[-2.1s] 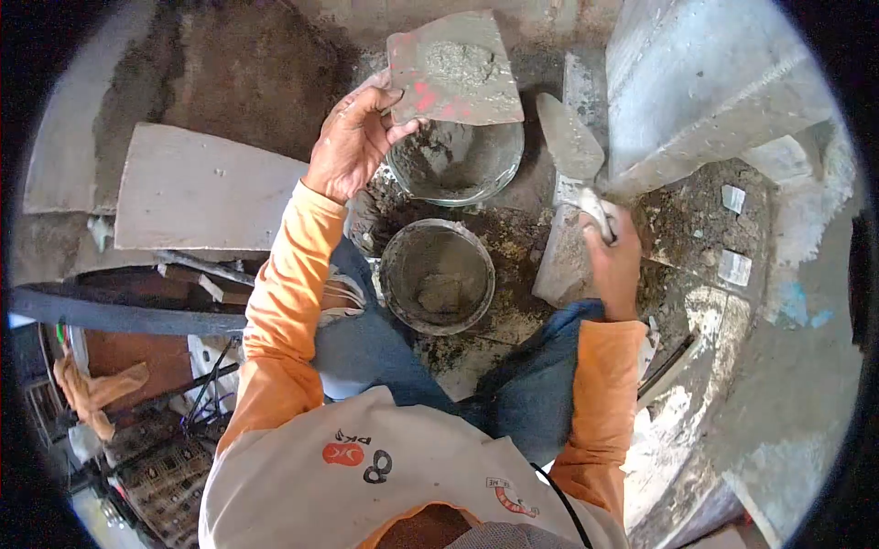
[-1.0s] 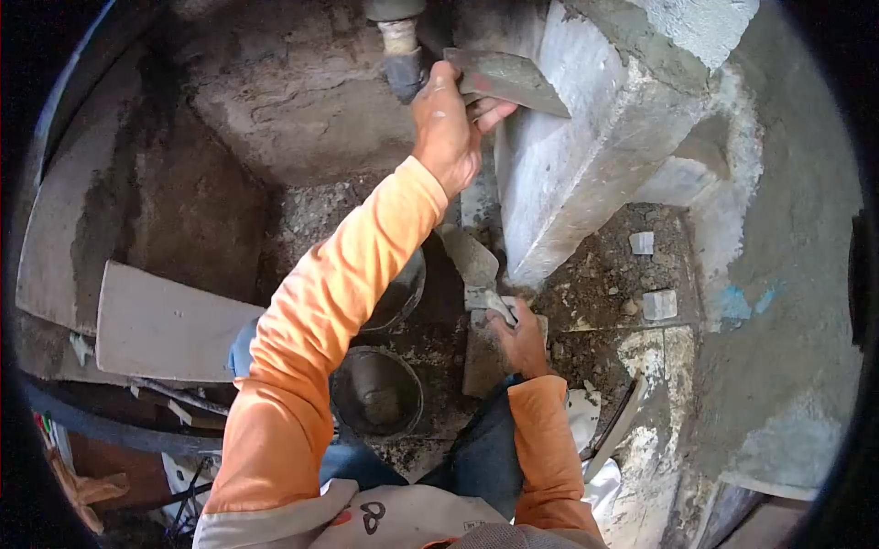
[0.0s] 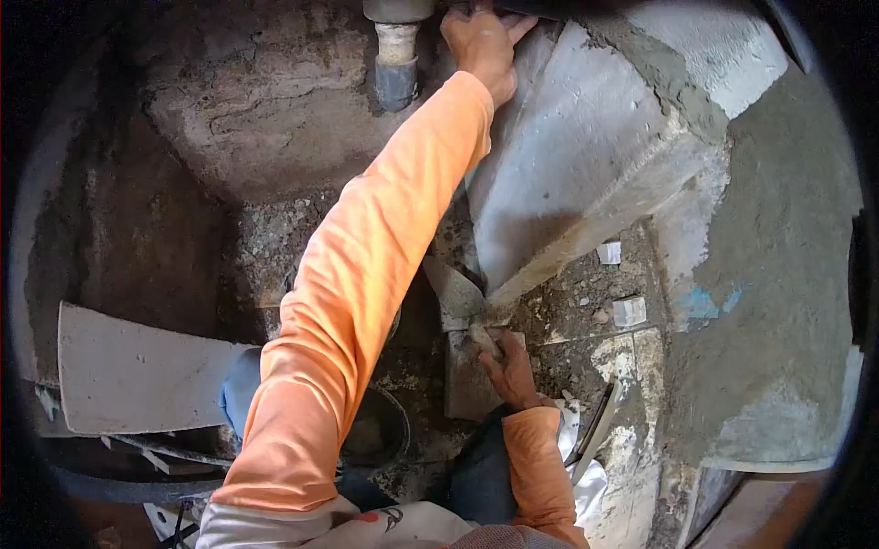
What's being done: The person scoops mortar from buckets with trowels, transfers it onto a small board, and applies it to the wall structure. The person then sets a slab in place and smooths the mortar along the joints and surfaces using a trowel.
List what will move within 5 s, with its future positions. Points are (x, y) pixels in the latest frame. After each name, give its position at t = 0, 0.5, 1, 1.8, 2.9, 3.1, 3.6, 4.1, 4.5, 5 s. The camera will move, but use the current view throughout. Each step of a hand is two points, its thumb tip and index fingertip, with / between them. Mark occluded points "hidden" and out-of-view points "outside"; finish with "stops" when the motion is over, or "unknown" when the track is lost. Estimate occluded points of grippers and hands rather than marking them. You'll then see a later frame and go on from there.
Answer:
small red-marked mortar board: (505, 7) (502, 0) outside (507, 14) hidden hidden hidden hidden hidden hidden
pointed masonry trowel: (461, 305) (511, 259) (519, 209) (535, 204) (490, 3) (502, 3) outside outside outside outside
left hand: outside outside outside outside (496, 6)/outside outside outside outside outside outside
right hand: (484, 354)/(491, 334) (494, 346)/(513, 320) (492, 309)/(522, 280) (503, 304)/(536, 275) (480, 65)/(493, 30) (491, 52)/(500, 22) (515, 45)/(522, 26) (495, 50)/(506, 23) (498, 27)/(508, 18) (497, 46)/(509, 28)

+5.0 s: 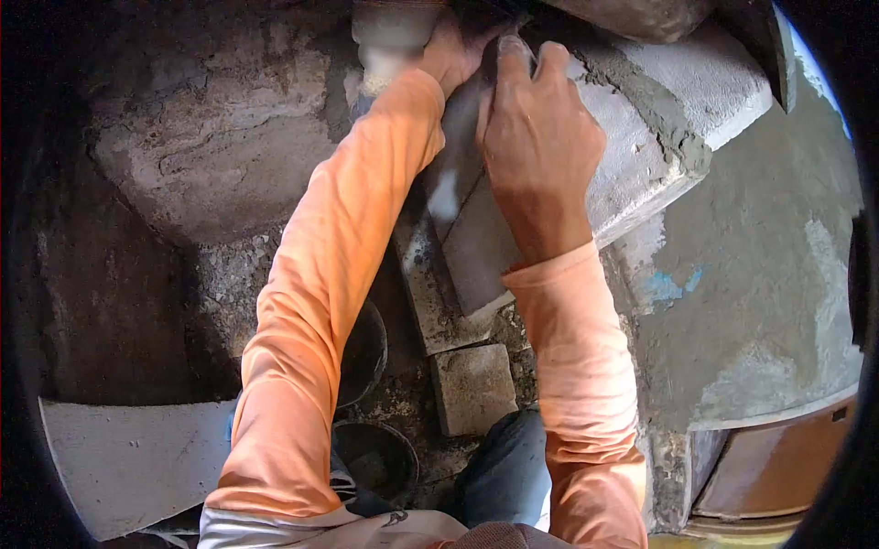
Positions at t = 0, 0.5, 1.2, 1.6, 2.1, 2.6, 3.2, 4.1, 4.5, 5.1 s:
small red-marked mortar board: hidden hidden hidden hidden (474, 67) (404, 243) (351, 340) (377, 346) (414, 356) (414, 340)
pointed masonry trowel: (516, 27) (531, 16) (517, 21) (531, 17) (529, 232) (538, 264) (552, 220) (580, 104) hidden hidden
left hand: (505, 14)/outside (509, 24)/outside (496, 15)/outside (499, 27)/(504, 1) (427, 82)/(443, 71) (363, 218)/(375, 224) (262, 329)/(296, 327) (315, 332)/(347, 327) (357, 334)/(388, 331) (355, 323)/(374, 322)
right hand: (507, 85)/(521, 66) (522, 65)/(528, 59) (509, 76)/(519, 66) (526, 66)/(533, 66) (531, 338)/(560, 302) (562, 355)/(570, 318) (481, 68)/(485, 48) (652, 163)/(631, 104) (530, 73)/(520, 55) (511, 123)/(505, 96)

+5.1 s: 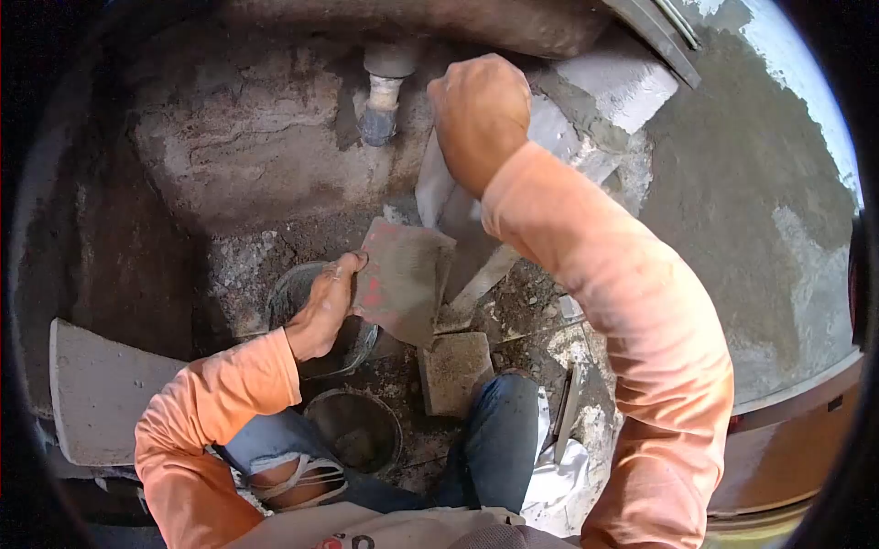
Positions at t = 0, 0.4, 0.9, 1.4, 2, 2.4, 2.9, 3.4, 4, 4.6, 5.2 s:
small red-marked mortar board: (404, 279) (387, 277) (357, 259) (287, 305) (283, 284) (281, 284) (260, 286) (290, 292) (342, 253) (455, 159) (463, 85)
pointed masonry trowel: hidden hidden (489, 328) (365, 320) (333, 338) (342, 337) (344, 329) (362, 298) (414, 249) (505, 322) (487, 326)
left hand: (362, 257)/(374, 269) (352, 256)/(362, 266) (318, 253)/(331, 258) (278, 294)/(278, 294) (265, 290)/(262, 274) (255, 293)/(260, 281) (239, 294)/(240, 283) (264, 300)/(268, 291) (314, 265)/(314, 262) (435, 168)/(435, 158) (420, 83)/(432, 82)
right hand: (468, 121)/(467, 106) (570, 220)/(559, 192) (537, 381)/(536, 356) (394, 338)/(386, 326) (346, 342)/(348, 334) (368, 339)/(371, 333) (387, 338)/(380, 327) (411, 327)/(404, 307) (444, 320)/(444, 287) (511, 386)/(523, 365) (495, 390)/(507, 372)

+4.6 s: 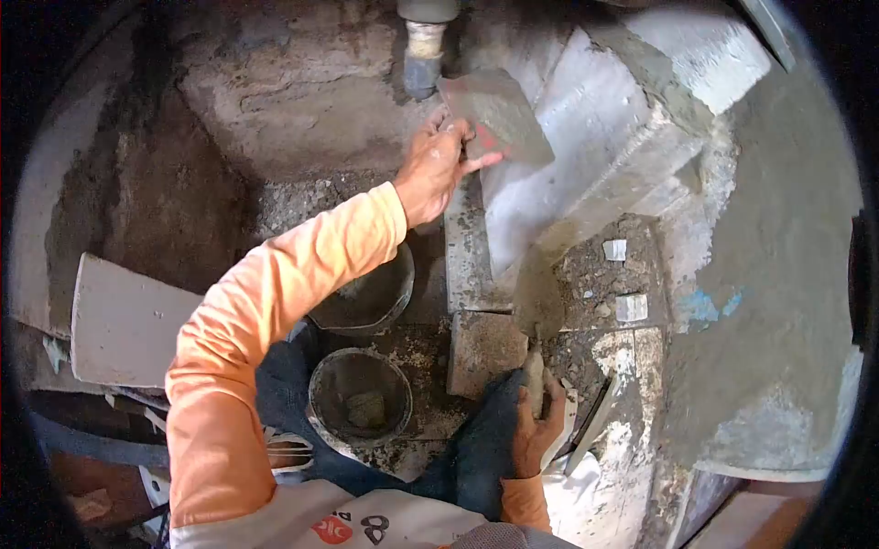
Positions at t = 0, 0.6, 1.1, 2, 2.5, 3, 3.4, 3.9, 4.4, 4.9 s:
small red-marked mortar board: (497, 118) (514, 35) (524, 5) hidden hidden hidden hidden hidden hidden hidden
pointed masonry trowel: (537, 318) (514, 319) (495, 302) (544, 69) (539, 29) (518, 5) outside (495, 4) (476, 2) outside
left hand: (471, 126)/(474, 115) (462, 31)/(479, 32) (472, 0)/outside outside outside outside (513, 3)/(541, 2) outside (514, 2)/outside (517, 6)/outside
right hand: (525, 392)/(545, 372) (503, 394)/(524, 376) (482, 379)/(505, 361) (551, 163)/(556, 112) (554, 118)/(543, 66) (524, 49)/(522, 26) (492, 34)/(481, 14) (503, 68)/(485, 37) (480, 61)/(466, 39) (471, 57)/(468, 37)

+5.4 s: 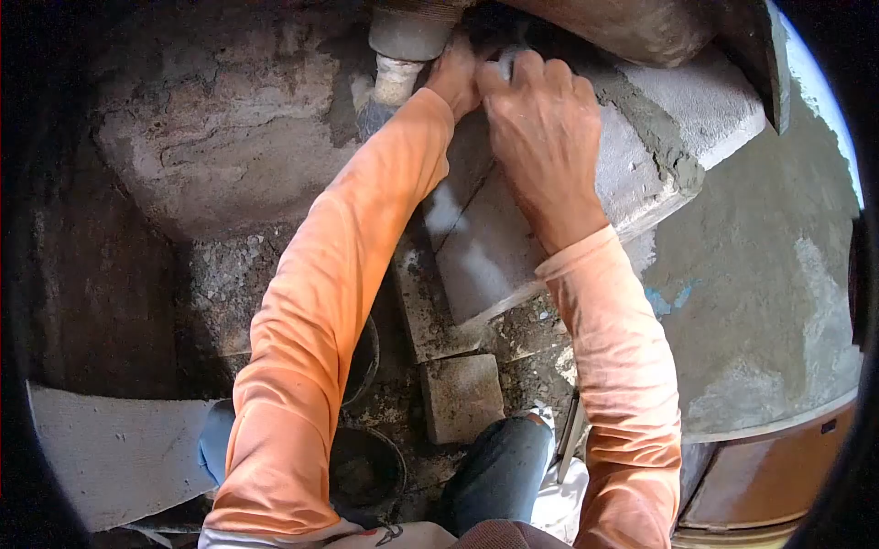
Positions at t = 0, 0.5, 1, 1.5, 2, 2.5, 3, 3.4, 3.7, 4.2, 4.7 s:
small red-marked mortar board: hidden hidden hidden hidden hidden hidden (494, 36) (482, 69) (470, 107) (323, 317) (327, 349)
pointed masonry trowel: (516, 38) (508, 48) (523, 39) (509, 44) (509, 34) (515, 37) (547, 59) (529, 236) (532, 346) (498, 383) (431, 384)
left hand: (495, 42)/(489, 31) (503, 34)/(493, 23) (501, 45)/(482, 33) (501, 38)/(492, 32) (485, 53)/(481, 51) (490, 33)/(479, 33) (482, 45)/(493, 29) (446, 65)/(456, 49) (429, 116)/(447, 117) (299, 312)/(299, 313) (347, 421)/(335, 391)
right hand: (504, 95)/(504, 89) (478, 123)/(482, 107) (499, 94)/(502, 88) (492, 131)/(494, 107) (488, 87)/(494, 81) (498, 93)/(503, 90) (529, 145)/(517, 106) (526, 373)/(533, 344) (572, 434)/(588, 410) (561, 418)/(554, 403) (484, 456)/(454, 439)

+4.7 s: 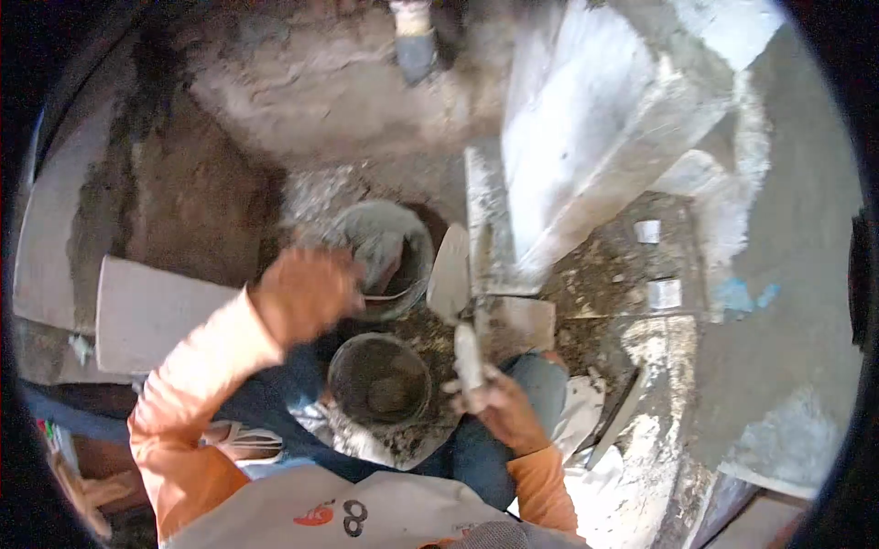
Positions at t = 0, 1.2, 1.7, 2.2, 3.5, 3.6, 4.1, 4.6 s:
pointed masonry trowel: (453, 299) hidden outside hidden (505, 188) (509, 246) (458, 340) (599, 271)
left hand: (353, 305)/(352, 278) (436, 423)/(447, 403) (427, 440)/(440, 419) (427, 452)/(443, 434) (418, 443)/(428, 428) (414, 443)/(424, 428) (412, 437)/(439, 417) (414, 431)/(441, 407)
right hand: (484, 388)/(466, 364) (484, 6)/outside (477, 35)/(470, 20) outside (560, 374)/(578, 292) (554, 364)/(583, 322) (502, 383)/(496, 372) (579, 359)/(614, 333)

